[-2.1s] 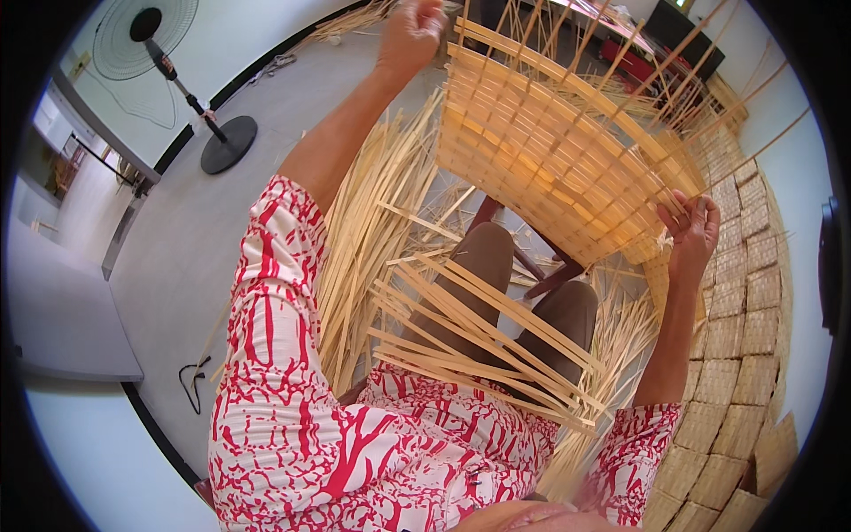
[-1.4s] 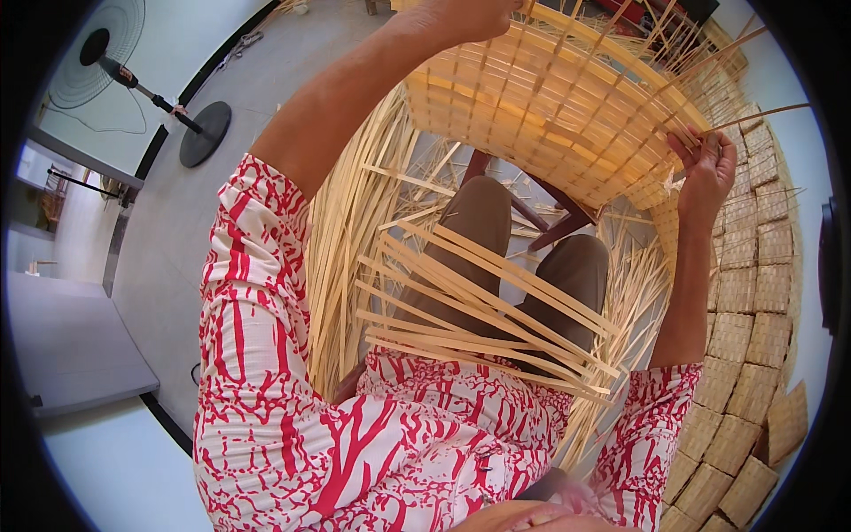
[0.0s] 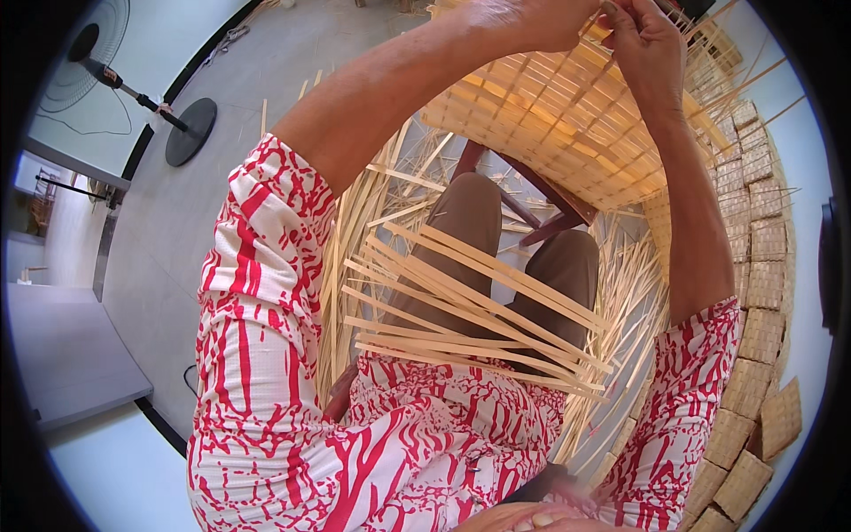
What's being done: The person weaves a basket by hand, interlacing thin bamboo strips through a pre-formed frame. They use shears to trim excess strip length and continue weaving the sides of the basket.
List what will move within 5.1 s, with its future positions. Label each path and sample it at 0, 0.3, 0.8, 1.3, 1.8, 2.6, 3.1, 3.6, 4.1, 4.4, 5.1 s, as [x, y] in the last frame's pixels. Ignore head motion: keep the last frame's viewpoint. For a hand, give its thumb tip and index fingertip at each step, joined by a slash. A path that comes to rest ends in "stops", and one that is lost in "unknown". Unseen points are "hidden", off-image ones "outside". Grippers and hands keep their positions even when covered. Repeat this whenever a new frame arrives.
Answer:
partly woven bamboo basket: [561, 113] [566, 113] [562, 97] [554, 102] [588, 99] [579, 108] [575, 114] [574, 108] [573, 98] [572, 105] [577, 113]
left hand: [568, 15]/[573, 14] [577, 31]/[591, 24] outside outside [552, 9]/outside [668, 76]/[660, 70] [651, 84]/[649, 80] [624, 51]/[625, 42] [535, 3]/outside outside [572, 21]/[577, 17]
right hand: [613, 5]/[615, 15] [618, 9]/[616, 13] [613, 16]/[615, 19] [612, 10]/[616, 11] [703, 106]/[701, 93] [686, 142]/[680, 136] [686, 147]/[680, 146] [716, 146]/[706, 129] [720, 160]/[713, 147] [724, 171]/[720, 161] [680, 70]/[682, 53]

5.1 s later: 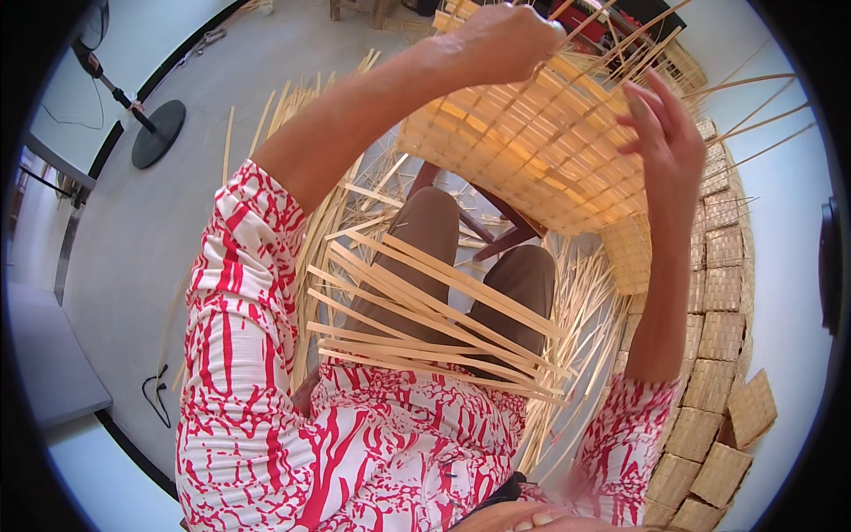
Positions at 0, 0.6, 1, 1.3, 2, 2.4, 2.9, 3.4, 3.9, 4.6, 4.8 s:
partly woven bamboo basket: [535, 133] [539, 151] [532, 160] [534, 156] [563, 140] [555, 141] [539, 138] [525, 116] [536, 123] [551, 138] [558, 140]
left hand: [538, 48]/[543, 44] [546, 59]/[548, 61] [559, 61]/[567, 58] [550, 66]/[556, 60] [540, 47]/[536, 41] [626, 111]/[638, 102] [622, 108]/[613, 104] [616, 112]/[616, 107] [544, 73]/[558, 31] [558, 77]/[574, 44] [553, 82]/[571, 52]
right hand: [636, 94]/[639, 78] [597, 28]/[593, 39] [611, 42]/[604, 47] [610, 45]/[603, 49] [702, 198]/[706, 187] [688, 190]/[678, 173] [677, 179]/[668, 168] [671, 176]/[666, 162] [677, 189]/[673, 178] [685, 193]/[682, 184] [684, 195]/[682, 186]

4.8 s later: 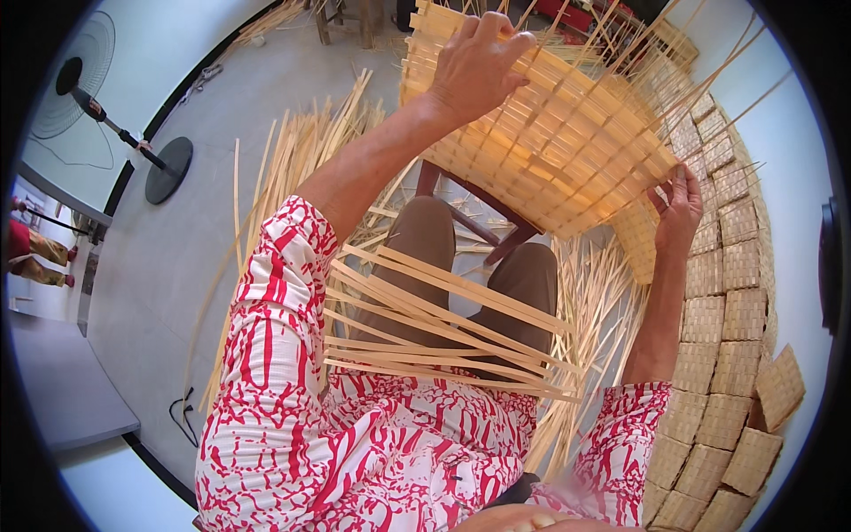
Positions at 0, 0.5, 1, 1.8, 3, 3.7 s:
partly woven bamboo basket: [539, 133] [527, 126] [536, 138] [529, 133] [517, 130] [515, 128]
left hand: [521, 76]/[531, 42] [568, 75]/[573, 58] [579, 82]/[579, 82] [571, 100]/[587, 80] [450, 22]/[442, 29] [475, 24]/[468, 24]
right hand: [679, 169]/[675, 160] [644, 122]/[647, 105] [612, 63]/[607, 72] [614, 64]/[611, 63] [682, 160]/[678, 154] [678, 163]/[673, 156]

